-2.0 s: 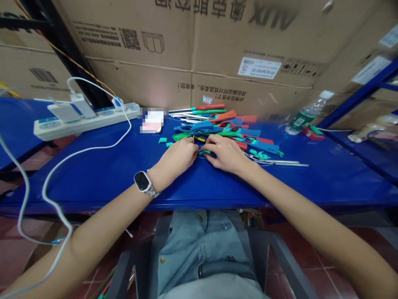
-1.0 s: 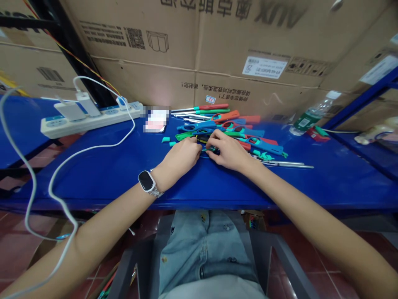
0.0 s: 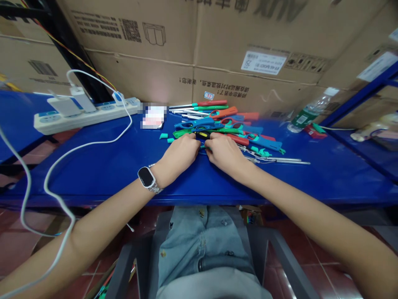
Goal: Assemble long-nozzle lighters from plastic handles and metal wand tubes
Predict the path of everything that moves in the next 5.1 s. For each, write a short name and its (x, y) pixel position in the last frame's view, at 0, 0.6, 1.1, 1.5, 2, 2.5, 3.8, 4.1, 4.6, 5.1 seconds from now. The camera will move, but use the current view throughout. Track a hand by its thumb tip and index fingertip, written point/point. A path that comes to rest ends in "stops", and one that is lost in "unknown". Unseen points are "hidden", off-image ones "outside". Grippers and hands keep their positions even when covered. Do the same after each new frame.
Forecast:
blue handle cover half: (198, 122) (198, 122) (198, 122) (198, 122) (198, 122) (198, 122) (198, 122) (198, 122) (203, 122) (207, 138)
left hand: (193, 147)/(194, 152) (194, 147)/(194, 152) (196, 148)/(199, 148) (199, 151)/(201, 150) (190, 152)/(197, 147) (184, 147)/(193, 142) (199, 132)/(205, 131) (195, 129)/(200, 130) (195, 127)/(196, 128) (200, 131)/(201, 132)
right hand: (210, 147)/(208, 151) (209, 148)/(208, 153) (210, 154)/(208, 148) (210, 154)/(209, 152) (221, 150)/(214, 151) (213, 132)/(208, 134) (225, 133)/(225, 134) (223, 134)/(222, 133) (217, 133)/(213, 126) (215, 142)/(208, 132)

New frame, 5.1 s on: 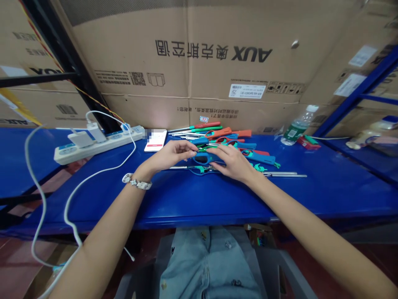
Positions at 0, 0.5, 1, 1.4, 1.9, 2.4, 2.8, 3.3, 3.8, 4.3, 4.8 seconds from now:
blue lighter body with metal wand: (203, 169) (203, 169) (200, 171) (200, 171) (202, 169) (203, 169) (203, 169) (205, 171) (205, 171) (201, 170) (195, 155)
blue handle cover half: (205, 157) (206, 166) (205, 167) (205, 167) (205, 167) (206, 167) (206, 167) (207, 168) (208, 169) (203, 170) (196, 157)
left hand: (196, 153)/(198, 154) (187, 164)/(194, 163) (184, 165)/(192, 166) (187, 168)/(192, 166) (201, 177)/(196, 166) (202, 175)/(199, 165) (202, 175)/(199, 166) (203, 177)/(200, 169) (202, 177)/(202, 168) (201, 176)/(201, 165) (187, 140)/(181, 147)
right hand: (210, 162)/(204, 153) (208, 172)/(207, 164) (206, 173)/(207, 166) (205, 173)/(205, 166) (208, 171)/(205, 166) (209, 171)/(206, 166) (211, 171)/(207, 167) (211, 172)/(207, 168) (211, 173)/(209, 168) (204, 175)/(201, 166) (196, 166)/(195, 164)

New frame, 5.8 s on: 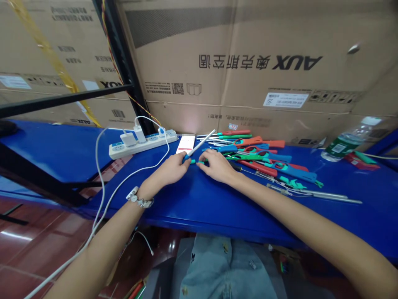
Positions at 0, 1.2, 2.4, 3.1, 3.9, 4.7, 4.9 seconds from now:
blue lighter body with metal wand: (186, 158) (214, 162) (220, 169) (227, 162) (240, 161) (233, 179) (228, 178)
blue handle cover half: (185, 159) hidden hidden (221, 163) (232, 162) (232, 180) (229, 179)
green nozzle collar: (193, 161) (259, 148) (227, 167) (238, 159) (246, 150) hidden hidden
left hand: (191, 160)/(189, 164) (218, 162)/(213, 164) (220, 174)/(225, 158) (223, 167)/(220, 163) (233, 169)/(234, 164) (232, 164)/(217, 176) (229, 158)/(214, 170)
right hand: (198, 163)/(199, 163) (253, 144)/(248, 146) (222, 166)/(226, 165) (237, 157)/(237, 157) (223, 167)/(225, 159) (220, 187)/(220, 175) (229, 170)/(225, 167)

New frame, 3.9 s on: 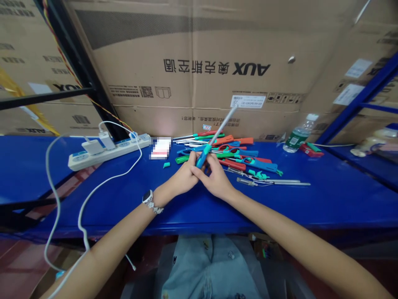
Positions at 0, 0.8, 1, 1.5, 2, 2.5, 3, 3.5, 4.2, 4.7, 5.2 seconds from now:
blue lighter body with metal wand: (202, 160) (199, 178) (195, 178) (202, 179) (196, 174) (197, 178) (192, 177) (194, 178) (194, 178) (194, 178) (201, 176)
blue handle cover half: (201, 162) (202, 179) (200, 178) (209, 179) (201, 173) (203, 177) (199, 176) (199, 176) (199, 176) (199, 176) (203, 175)
black and yellow screwdriver: (204, 164) (204, 164) (204, 165) (204, 165) (204, 137) (219, 145) (220, 149) (224, 148) (223, 149) (217, 151) (220, 148)
left hand: (203, 169)/(204, 163) (199, 164)/(186, 177) (198, 159)/(185, 171) (206, 185)/(205, 178) (196, 172)/(198, 172) (202, 177)/(198, 176) (198, 181)/(196, 177) (199, 168)/(197, 166) (197, 167)/(197, 169) (198, 170)/(196, 175) (201, 166)/(200, 172)
right hand: (190, 168)/(195, 160) (194, 188)/(194, 176) (201, 170)/(198, 167) (211, 169)/(210, 167) (205, 146)/(210, 142) (209, 148)/(214, 147) (209, 153)/(213, 153) (213, 150)/(215, 150) (212, 152)/(214, 151) (204, 155)/(209, 156) (205, 153)/(213, 151)

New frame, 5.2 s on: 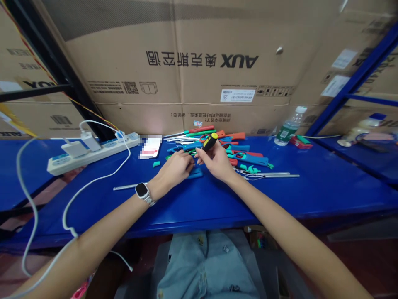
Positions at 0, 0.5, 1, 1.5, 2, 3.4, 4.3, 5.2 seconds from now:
blue lighter body with metal wand: (192, 174) (190, 173) (189, 174) (189, 173) (188, 171) (181, 173) stops
blue handle cover half: (195, 173) (194, 172) (194, 172) (194, 172) (193, 170) (186, 172) stops
black and yellow screwdriver: (209, 144) (215, 137) (213, 138) (208, 139) (205, 139) (201, 135) stops
left hand: (192, 163)/(192, 169) (202, 179)/(198, 167) (200, 177)/(196, 172) (199, 177)/(195, 171) (198, 175)/(194, 170) (205, 141)/(197, 137) (209, 136)/(202, 134) (204, 133)/(207, 132)
right hand: (194, 150)/(203, 148) (203, 142)/(208, 143) (201, 144)/(206, 144) (195, 148)/(202, 146) (194, 147)/(200, 146) (190, 148)/(198, 144) (190, 152)/(201, 152) (194, 150)/(197, 154)

